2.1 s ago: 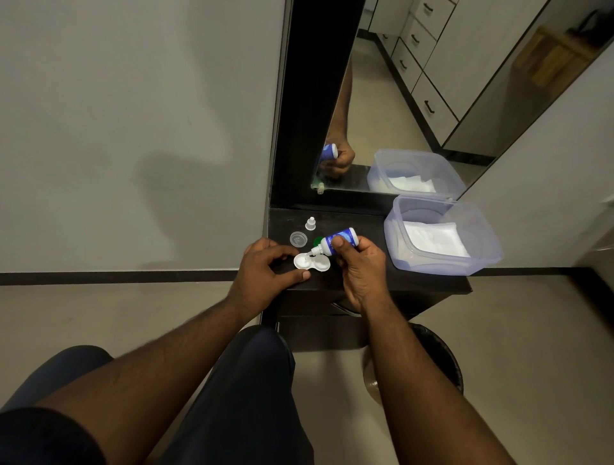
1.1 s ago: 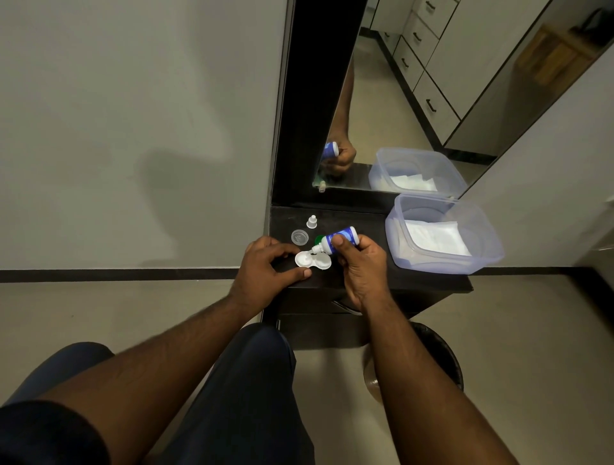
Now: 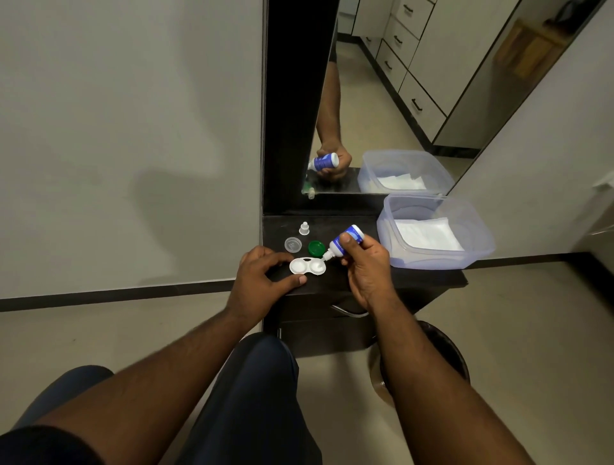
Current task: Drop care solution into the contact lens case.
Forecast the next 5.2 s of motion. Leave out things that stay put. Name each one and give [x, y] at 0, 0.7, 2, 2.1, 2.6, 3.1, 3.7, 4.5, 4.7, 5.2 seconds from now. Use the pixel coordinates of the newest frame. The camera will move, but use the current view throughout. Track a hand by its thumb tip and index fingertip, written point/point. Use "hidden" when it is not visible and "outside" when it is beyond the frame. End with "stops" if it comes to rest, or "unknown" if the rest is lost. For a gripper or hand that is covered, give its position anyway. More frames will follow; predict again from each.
small white bottle cap: [304, 228] [304, 228] [304, 228] [304, 228] [304, 228] [304, 228] [316, 223] [333, 214] [337, 214] [340, 214]
left hand: [304, 277]/[296, 258] [305, 277]/[297, 258] [305, 277]/[296, 258] [305, 277]/[297, 259] [306, 277]/[297, 258] [305, 278]/[295, 258] [313, 230]/[310, 222] [341, 215]/[331, 204] [335, 217]/[333, 186] [328, 215]/[326, 200]
right hand: [341, 236]/[340, 234] [343, 234]/[342, 235] [344, 232]/[343, 233] [347, 232]/[344, 234] [347, 233]/[343, 234] [350, 233]/[346, 233] [343, 241]/[356, 233] [336, 245]/[345, 233] stops

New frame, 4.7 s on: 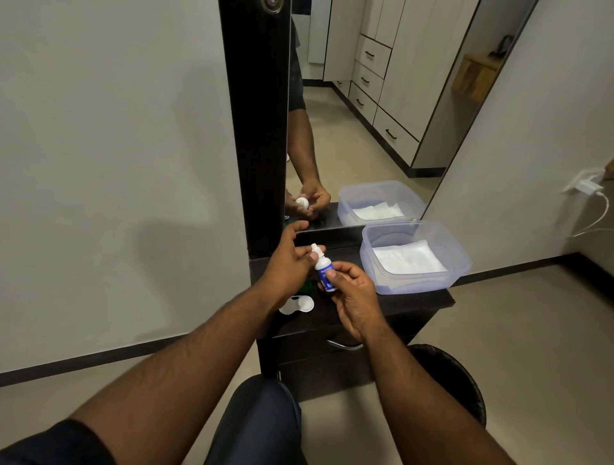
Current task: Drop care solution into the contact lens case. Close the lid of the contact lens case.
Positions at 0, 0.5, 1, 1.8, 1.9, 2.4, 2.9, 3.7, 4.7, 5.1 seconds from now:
white solution bottle with blue label: [325, 273] [327, 273] [339, 272] [324, 269] [322, 272] [327, 258] stops
small white bottle cap: [317, 251] [319, 250] [326, 250] [321, 249] [326, 254] [331, 245] stops
translucent white lens case lid: [279, 285] [279, 285] [279, 285] [279, 285] [279, 285] [279, 285] [280, 285] [271, 303] [285, 305] [286, 306]
left hand: [315, 254]/[310, 225] [309, 253]/[305, 240] [329, 249]/[325, 247] [329, 248]/[328, 240] [331, 255]/[335, 247] [276, 287]/[294, 261] [283, 289]/[295, 267] [277, 308]/[271, 299] [294, 310]/[286, 291] [289, 312]/[289, 293]
right hand: [326, 273]/[328, 266] [328, 271]/[330, 265] [350, 259]/[332, 266] [318, 280]/[323, 267] [315, 283]/[317, 266] [320, 268]/[327, 252] [312, 298]/[314, 280] [302, 317]/[303, 294] stops

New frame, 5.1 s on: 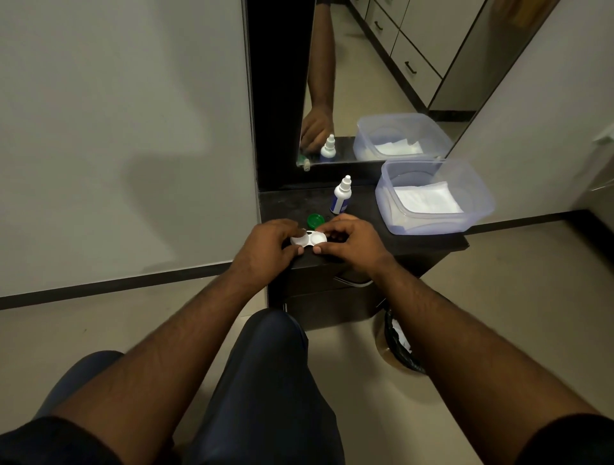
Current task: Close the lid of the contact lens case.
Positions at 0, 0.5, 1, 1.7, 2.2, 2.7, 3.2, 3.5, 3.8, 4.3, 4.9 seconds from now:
green lens case lid: [316, 221] [316, 221] [316, 221] [316, 221] [316, 219] [344, 235] [322, 237] [318, 236] stops
left hand: [301, 247]/[302, 227] [308, 240]/[304, 220] [316, 249]/[302, 224] [307, 248]/[301, 233] stops
right hand: [314, 249]/[315, 230] [314, 250]/[315, 231] [315, 248]/[316, 229] [316, 248]/[315, 230] [332, 221]/[317, 211] [341, 242]/[339, 222] [324, 252]/[323, 233] [322, 248]/[314, 225] [324, 246]/[313, 225] [329, 247]/[310, 226] [311, 249]/[323, 235]

